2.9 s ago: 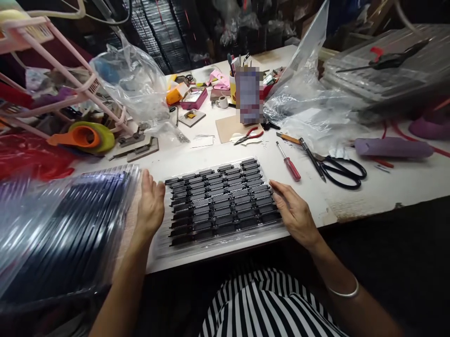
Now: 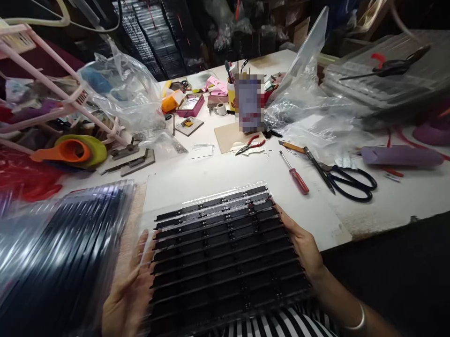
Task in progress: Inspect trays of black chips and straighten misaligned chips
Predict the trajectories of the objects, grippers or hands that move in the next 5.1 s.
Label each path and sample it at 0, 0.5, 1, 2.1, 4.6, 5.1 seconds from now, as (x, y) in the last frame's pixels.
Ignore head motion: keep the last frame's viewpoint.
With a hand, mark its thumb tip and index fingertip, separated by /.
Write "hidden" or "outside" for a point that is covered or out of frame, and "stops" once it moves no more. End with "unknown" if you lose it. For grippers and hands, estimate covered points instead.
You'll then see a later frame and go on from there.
clear tray of black chips: (221, 262) (229, 255) (229, 250) (215, 255) (209, 246) (208, 247)
left hand: (139, 267)/(144, 235) (145, 261)/(149, 233) (145, 259)/(151, 233) (139, 260)/(149, 241) unknown
right hand: (281, 212)/(270, 198) (278, 211)/(268, 205) (277, 213)/(262, 214) (275, 209)/(255, 214) (271, 210)/(254, 210) (268, 211)/(252, 209)

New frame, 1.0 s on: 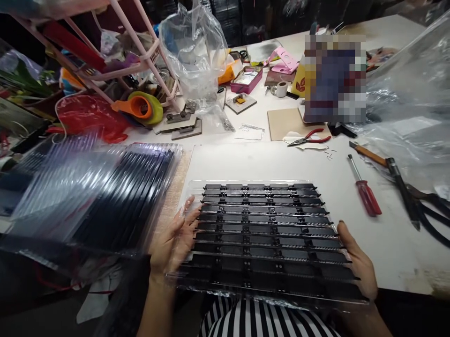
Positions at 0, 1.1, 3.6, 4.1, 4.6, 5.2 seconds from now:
clear tray of black chips: (262, 239) (251, 237) (249, 229) (244, 229) (242, 227) (240, 225)
right hand: (332, 224)/(311, 218) (334, 219)/(309, 216) (329, 218)/(306, 211) (326, 218)/(304, 210) (336, 247)/(316, 224) (325, 217)/(319, 222)

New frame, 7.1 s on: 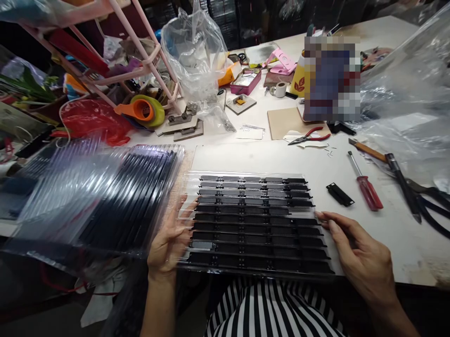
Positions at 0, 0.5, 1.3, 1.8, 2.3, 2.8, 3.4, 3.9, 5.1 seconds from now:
clear tray of black chips: (253, 223) (252, 224) (251, 224) (250, 223) (252, 221) (256, 222) (252, 221) (255, 221) (247, 214)
left hand: (186, 227)/(185, 196) (186, 226)/(187, 196) (187, 227)/(186, 196) (189, 231)/(186, 195) (190, 225)/(189, 195) (191, 227)/(190, 197) (163, 227)/(188, 203) (177, 246)/(187, 207) (176, 234)/(187, 210)
right hand: (331, 224)/(323, 213) (330, 225)/(324, 214) (330, 224)/(323, 214) (334, 224)/(324, 214) (337, 226)/(326, 214) (334, 227)/(327, 215) (332, 227)/(325, 215) (333, 226)/(325, 215) (356, 249)/(346, 224)

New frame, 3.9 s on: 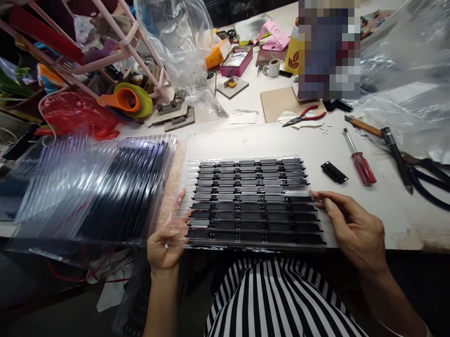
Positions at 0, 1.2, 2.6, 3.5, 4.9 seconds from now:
clear tray of black chips: (250, 203) (243, 198) (247, 195) (250, 199) (248, 183)
left hand: (174, 232)/(182, 195) (172, 221)/(182, 198) (176, 220)/(188, 198) (179, 216)/(199, 201) (184, 203)/(190, 185)
right hand: (326, 201)/(319, 192) (348, 221)/(339, 199) (325, 208)/(308, 191) (323, 207)/(311, 193) (328, 201)/(312, 192)

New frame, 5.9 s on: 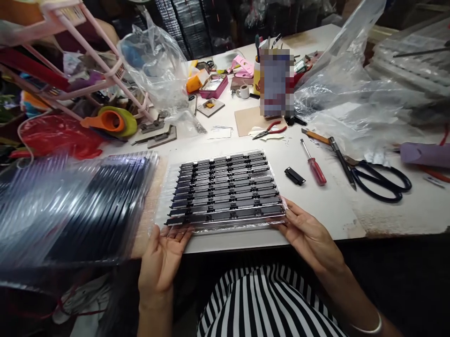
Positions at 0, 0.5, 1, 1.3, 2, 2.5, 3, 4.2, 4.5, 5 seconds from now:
clear tray of black chips: (219, 191) (218, 192) (217, 193) (218, 193) (216, 196) (211, 194) (212, 192) (217, 192) (213, 196) (206, 189)
left hand: (160, 227)/(169, 213) (163, 227)/(167, 226) (164, 227)/(169, 218) (163, 227)/(170, 219) (159, 227)/(166, 230) (154, 226)/(167, 219) (147, 226)/(167, 214) (143, 228)/(168, 217) (145, 230)/(167, 222) (153, 235)/(165, 216)
right hand: (287, 207)/(275, 192) (285, 208)/(275, 193) (285, 209)/(270, 204) (285, 210)/(271, 203) (286, 211)/(275, 208) (288, 208)/(274, 215) (292, 206)/(278, 216) (294, 206)/(281, 215) (289, 209)/(280, 220) (267, 209)/(271, 218)

